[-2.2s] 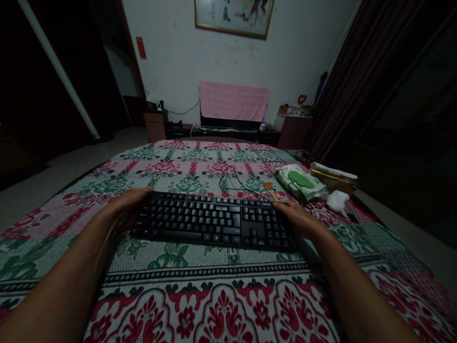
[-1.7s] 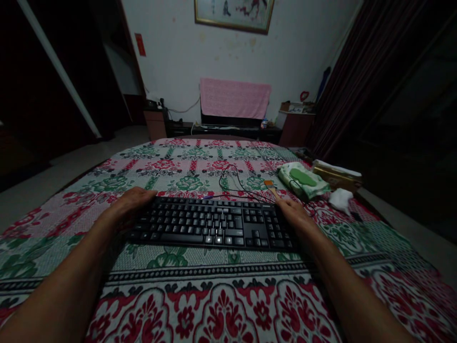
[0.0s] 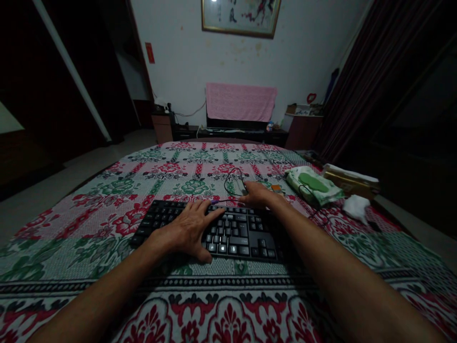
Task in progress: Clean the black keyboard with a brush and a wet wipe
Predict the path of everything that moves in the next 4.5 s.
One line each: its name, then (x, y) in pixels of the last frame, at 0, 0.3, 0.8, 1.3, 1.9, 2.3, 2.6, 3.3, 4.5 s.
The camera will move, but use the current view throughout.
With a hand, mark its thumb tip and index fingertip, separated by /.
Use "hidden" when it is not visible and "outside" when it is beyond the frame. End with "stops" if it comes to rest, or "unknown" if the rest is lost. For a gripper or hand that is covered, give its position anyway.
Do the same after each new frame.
black keyboard: (214, 232) (214, 232) (220, 227) (215, 223) (211, 229) (207, 228) (209, 228) (212, 210) (203, 221)
black keyboard cable: (239, 187) (235, 190) (269, 189) (311, 201) (319, 209) (319, 213) (317, 210) (328, 219) (327, 255)
left hand: (206, 261)/(224, 210) (205, 260)/(224, 210) (206, 254)/(222, 207) (204, 248)/(215, 203) (212, 259)/(222, 209) (240, 258)/(244, 208) (239, 258)/(248, 209) (238, 226)/(242, 185) (238, 239)/(241, 199)
right hand: (241, 201)/(244, 189) (240, 201)/(238, 199) (268, 194)/(264, 196) (277, 199)/(276, 202) (279, 212)/(282, 217) (282, 200)/(283, 206) (270, 192)/(261, 188) (270, 211)/(269, 211) (263, 277)/(251, 249)

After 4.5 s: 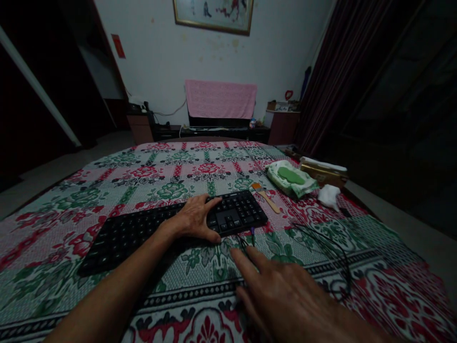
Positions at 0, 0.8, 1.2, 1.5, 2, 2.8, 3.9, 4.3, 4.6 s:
black keyboard: (179, 227) (192, 217) (193, 218) (199, 225) (204, 222) (207, 219) (210, 222) stops
black keyboard cable: (300, 250) (294, 271) (301, 264) (285, 270) (238, 277) stops
wooden brush with orange bristles: (266, 196) (266, 196) (266, 196) (266, 196) (266, 196) (266, 196) (266, 196) (250, 191) (248, 191)
left hand: (218, 241)/(220, 199) (226, 236)/(231, 198) (225, 240)/(231, 199) (229, 249)/(238, 205) (214, 219)/(215, 187) (165, 194)/(160, 200) (159, 194)/(155, 203) (155, 196)/(153, 205) (150, 196)/(149, 204)
right hand: (239, 281)/(228, 252) (261, 219)/(263, 222) (250, 259)/(251, 247) (239, 291)/(230, 270) (260, 215)/(259, 206) (261, 205)/(262, 199) (271, 192)/(272, 198) (263, 196)/(270, 201) (263, 195)/(272, 200)

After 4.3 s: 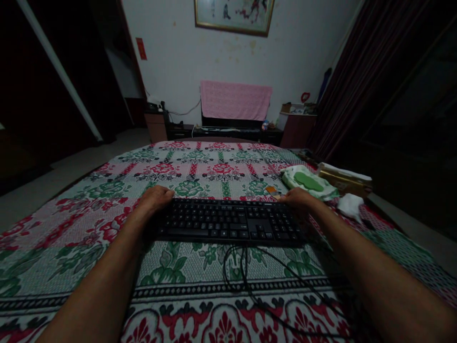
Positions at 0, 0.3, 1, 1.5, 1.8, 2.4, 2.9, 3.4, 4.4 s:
wooden brush with orange bristles: (276, 194) (276, 194) (256, 186) (231, 200) (231, 198) (219, 199) (212, 194) (209, 197) (201, 196)
left hand: (174, 192)/(172, 200) (170, 192)/(168, 199) (179, 188)/(179, 190) (191, 191)/(190, 196) (177, 190)/(177, 193) (163, 194)/(165, 192) (166, 198)/(169, 194) stops
right hand: (278, 200)/(285, 206) (278, 199)/(287, 205) (262, 189)/(259, 187) (241, 197)/(242, 200) (252, 196)/(250, 193) (251, 186)/(250, 182) (233, 183)/(235, 180) (231, 188)/(234, 183) (219, 187)/(222, 185)

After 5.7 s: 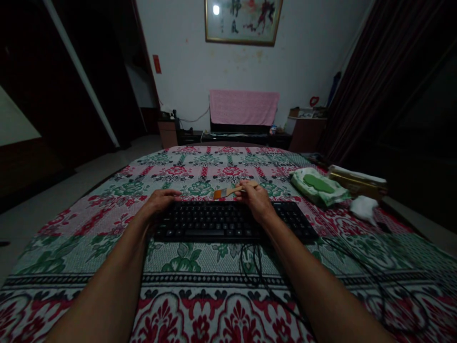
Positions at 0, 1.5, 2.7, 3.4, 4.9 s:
wooden brush with orange bristles: (233, 190) (264, 189) (250, 198) (247, 197) (263, 194)
left hand: (181, 200)/(182, 196) (199, 198)/(204, 197) stops
right hand: (242, 183)/(241, 183) (268, 179)/(265, 183) (255, 190)/(253, 191) (254, 189)/(252, 189) (269, 187)/(265, 188)

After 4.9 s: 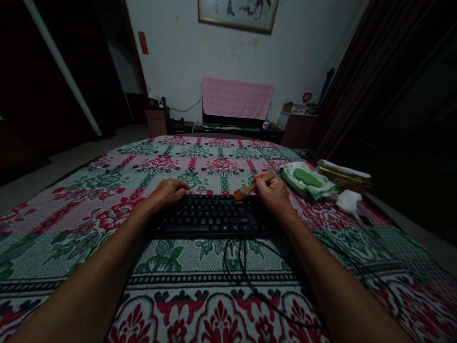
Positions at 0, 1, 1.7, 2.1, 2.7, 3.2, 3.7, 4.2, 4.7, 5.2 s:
wooden brush with orange bristles: (252, 187) (259, 187) (261, 183) (267, 185) (271, 181) (281, 184) (284, 184) (289, 180) (292, 184) (239, 186)
left hand: (184, 191)/(190, 190) (184, 191)/(191, 190) (190, 191)/(195, 193) (193, 191)/(196, 194) (206, 195)/(210, 197) (207, 195)/(210, 197) (206, 194)/(210, 196) (199, 195)/(204, 197) stops
right hand: (258, 179)/(254, 180) (263, 178)/(261, 176) (267, 174)/(265, 172) (270, 176)/(267, 174) (278, 174)/(275, 171) (284, 175)/(279, 173) (289, 174)/(284, 173) (292, 172)/(287, 170) (290, 175)/(286, 174) (252, 175)/(248, 176)

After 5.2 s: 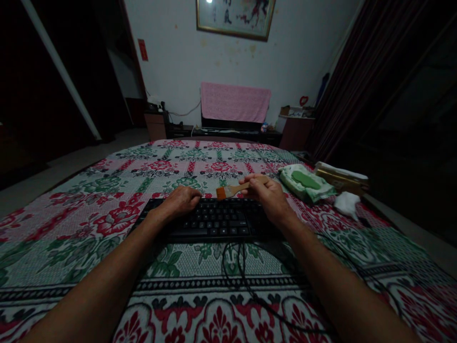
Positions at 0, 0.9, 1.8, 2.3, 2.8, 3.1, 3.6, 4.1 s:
wooden brush with orange bristles: (237, 189) (250, 191) (254, 192) (264, 192) (270, 192) (269, 191) (278, 192) (287, 190)
right hand: (250, 178)/(246, 179) (255, 181)/(251, 181) (261, 181)/(257, 180) (270, 178)/(265, 178) (277, 177)/(272, 175) (276, 178)/(270, 177) (286, 176)/(280, 176) (294, 176)/(288, 177)

